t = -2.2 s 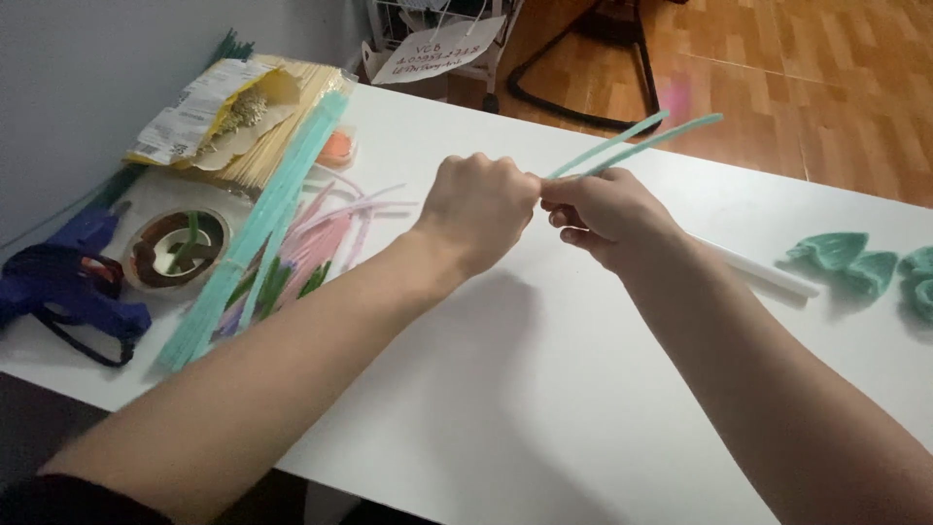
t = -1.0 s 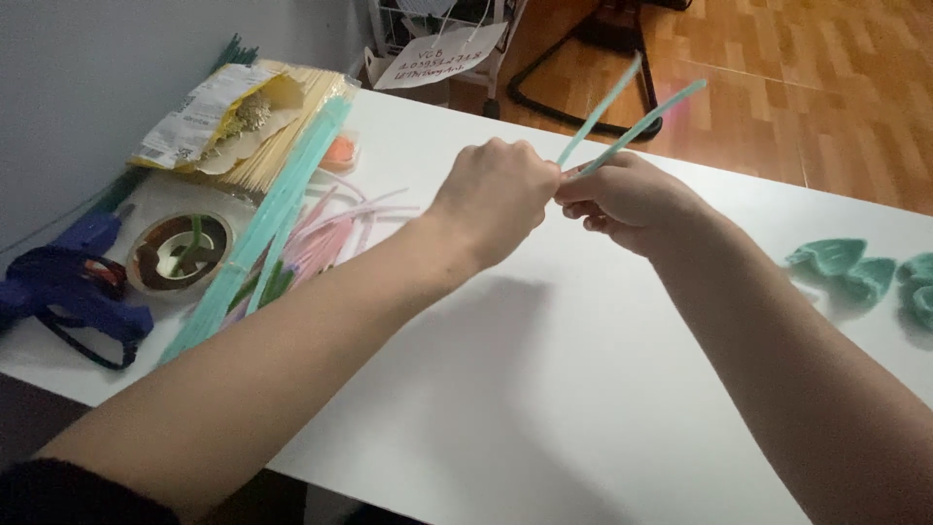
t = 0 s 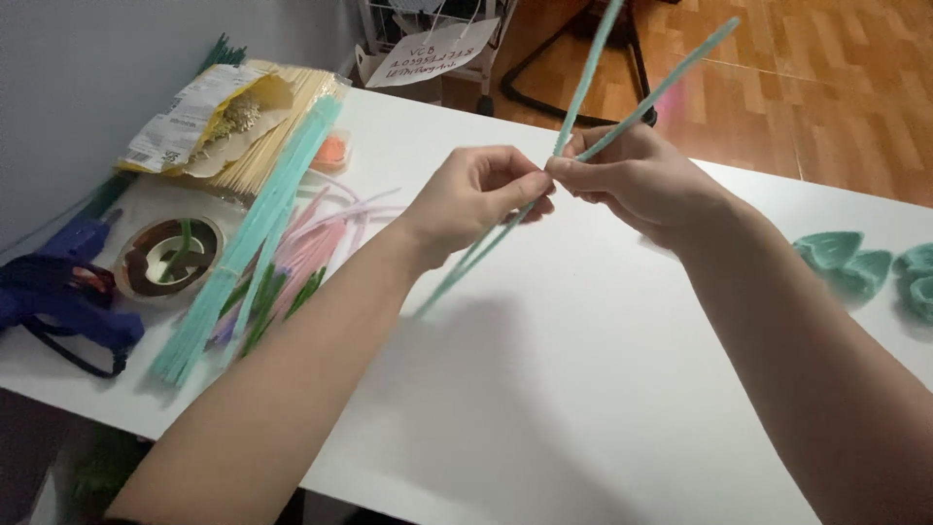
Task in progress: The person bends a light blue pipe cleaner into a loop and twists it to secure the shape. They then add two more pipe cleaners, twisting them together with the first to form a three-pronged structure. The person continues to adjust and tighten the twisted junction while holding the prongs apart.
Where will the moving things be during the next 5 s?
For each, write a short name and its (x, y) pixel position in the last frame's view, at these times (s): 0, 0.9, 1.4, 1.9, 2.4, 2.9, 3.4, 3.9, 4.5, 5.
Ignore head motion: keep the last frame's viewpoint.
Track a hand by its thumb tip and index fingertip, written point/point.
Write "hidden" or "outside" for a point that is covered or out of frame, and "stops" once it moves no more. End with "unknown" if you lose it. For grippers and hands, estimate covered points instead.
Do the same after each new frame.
twisted light blue pipe cleaners: (550, 172) (536, 154) (518, 162) (496, 159) (486, 159) (516, 190) (525, 217) (540, 260) (542, 272) (541, 270)
left hand: (555, 178)/(552, 191) (543, 160)/(540, 166) (521, 166)/(516, 169) (497, 159)/(495, 163) (488, 157)/(488, 161) (520, 202)/(524, 184) (522, 233)/(532, 203) (530, 263)/(549, 236) (530, 253)/(526, 203) (518, 262)/(517, 264)
right hand: (555, 171)/(561, 181) (536, 132)/(549, 165) (578, 133)/(591, 124) (537, 218)/(535, 229) (552, 232)/(554, 240) (552, 221)/(551, 214) (546, 227)/(551, 215) (561, 273)/(568, 270) (553, 282)/(557, 280) (564, 279)/(559, 273)

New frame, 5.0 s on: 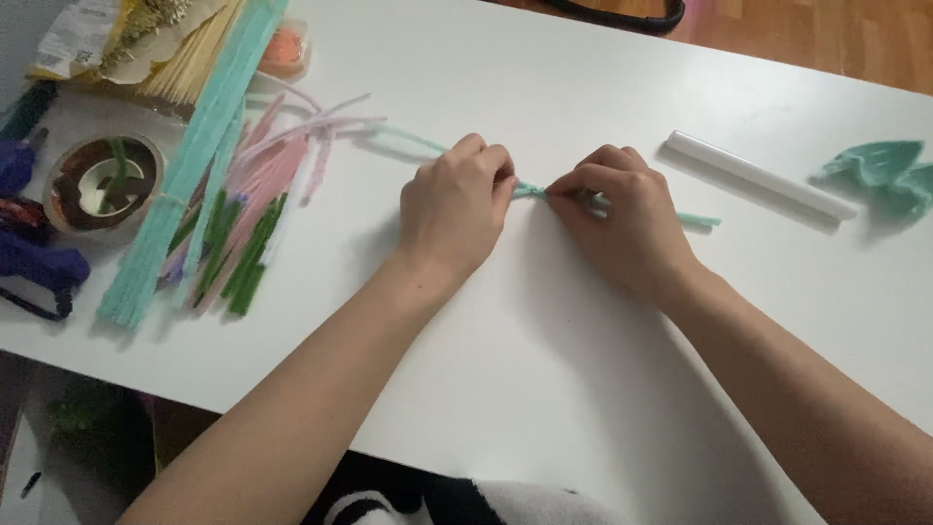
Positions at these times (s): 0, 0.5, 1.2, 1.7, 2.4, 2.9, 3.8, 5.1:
twisted light blue pipe cleaners: (534, 191) (532, 201) (536, 209) (533, 192) (527, 190) (531, 187) (505, 150) (505, 152)
left hand: (506, 181)/(505, 184) (510, 201)/(521, 182) (531, 213)/(541, 175) (534, 201)/(540, 177) (546, 221)/(530, 160) (518, 160)/(506, 98) (493, 129)/(502, 56) (485, 132)/(508, 57)
right hand: (560, 201)/(555, 193) (561, 208)/(555, 198) (559, 212)/(553, 203) (545, 196)/(543, 190) (550, 190)/(546, 183) (550, 191)/(547, 185) (511, 150)/(503, 155) (514, 152)/(514, 160)

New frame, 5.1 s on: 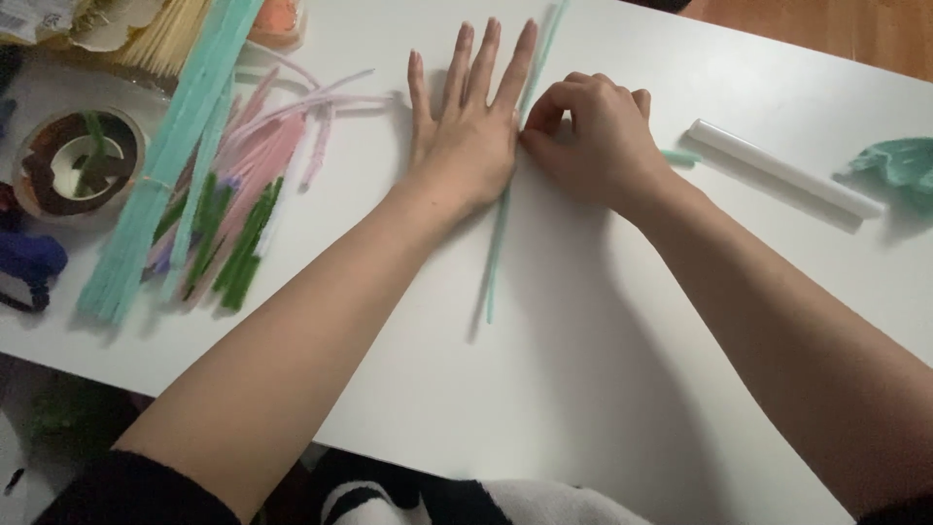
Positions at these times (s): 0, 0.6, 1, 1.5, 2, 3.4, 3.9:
twisted light blue pipe cleaners: (522, 136) (522, 137) (525, 138) (528, 139) (522, 123) (530, 84) (527, 89)
left hand: (501, 112)/(530, 29) (464, 152)/(554, 53) (459, 154)/(552, 48) (463, 150)/(548, 47) (496, 79)/(453, 45) (546, 94)/(542, 22) (539, 100)/(537, 29)
right hand: (532, 136)/(531, 144) (550, 139)/(548, 150) (567, 144)/(564, 153) (582, 150)/(584, 159) (594, 119)/(598, 129) (671, 15)/(685, 42) (644, 63)/(640, 64)

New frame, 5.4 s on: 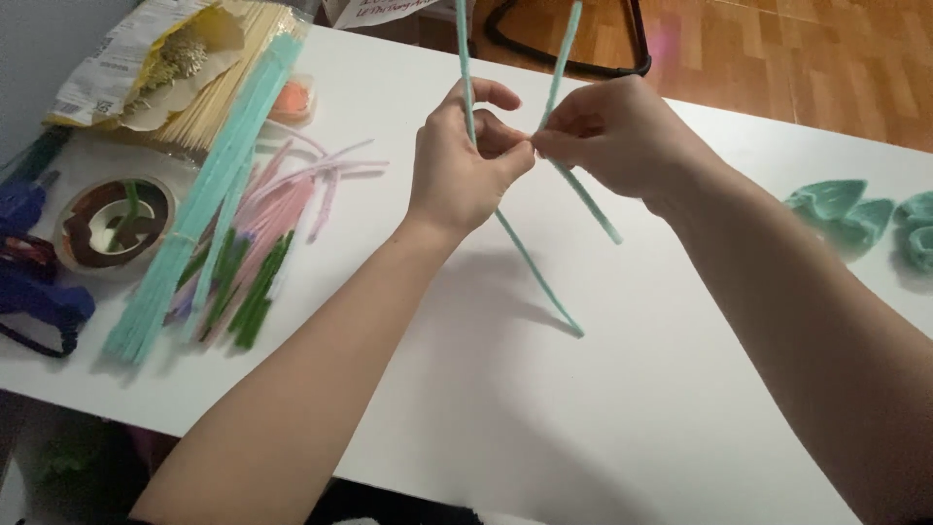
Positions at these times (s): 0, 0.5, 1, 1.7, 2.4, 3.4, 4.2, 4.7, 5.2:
twisted light blue pipe cleaners: (507, 149) (505, 147) (506, 161) (523, 155) (506, 183) (507, 155) (522, 137) (512, 137) (514, 140)
left hand: (521, 149)/(514, 111) (521, 151)/(510, 111) (544, 152)/(527, 111) (548, 164)/(569, 105) (540, 170)/(522, 139) (527, 155)/(541, 113) (506, 139)/(489, 111) (486, 130)/(463, 107) (501, 132)/(495, 131)
right hand: (542, 143)/(552, 160) (535, 146)/(543, 169) (554, 140)/(559, 151) (573, 158)/(564, 200) (548, 165)/(552, 162) (548, 144)/(552, 158) (564, 137)/(554, 160) (548, 141)/(547, 149) (543, 142)/(542, 164)

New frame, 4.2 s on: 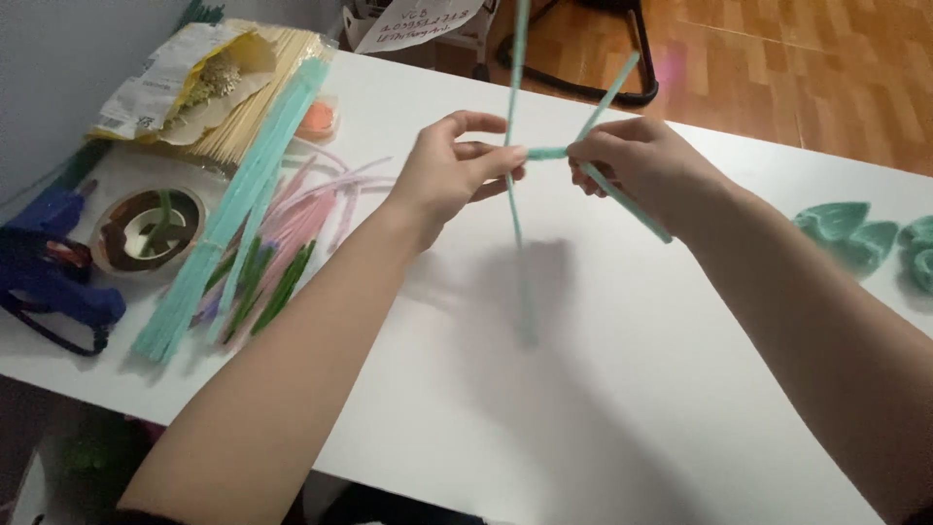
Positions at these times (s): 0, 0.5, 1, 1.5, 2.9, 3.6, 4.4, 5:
left hand: (522, 155)/(505, 129) (502, 146)/(480, 125) (516, 148)/(511, 147) (516, 155)/(513, 146) (521, 153)/(520, 146) (525, 147)/(501, 142) (541, 164)/(528, 170) (536, 176)/(532, 178)
right hand: (576, 154)/(566, 175) (560, 157)/(560, 165) (556, 159)/(555, 179) (558, 165)/(548, 177) (574, 153)/(570, 161) (535, 146)/(548, 154) (540, 155)/(547, 171) (542, 170)/(546, 187)

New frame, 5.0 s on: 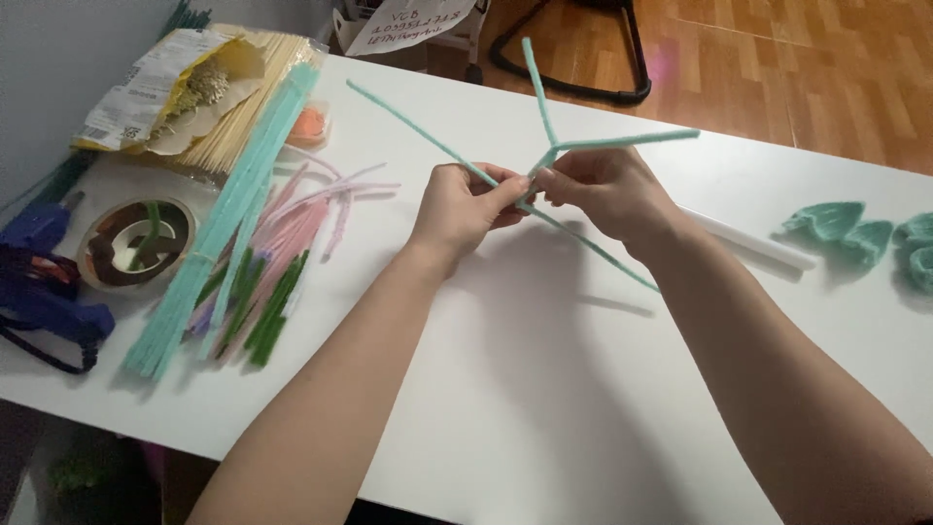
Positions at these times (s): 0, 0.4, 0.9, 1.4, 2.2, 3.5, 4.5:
twisted light blue pipe cleaners: (536, 175) (541, 174) (533, 166) (525, 162) (524, 189) (510, 184) (509, 154)
left hand: (530, 183)/(526, 185) (534, 192)/(528, 193) (527, 178)/(528, 186) (519, 176)/(522, 185) (534, 190)/(535, 201) (533, 163)/(523, 171) (498, 152)/(486, 158)
right hand: (537, 176)/(541, 194) (542, 164)/(547, 194) (531, 152)/(530, 173) (528, 147)/(524, 160) (557, 176)/(554, 173) (540, 171)/(529, 152) (602, 227)/(603, 200)

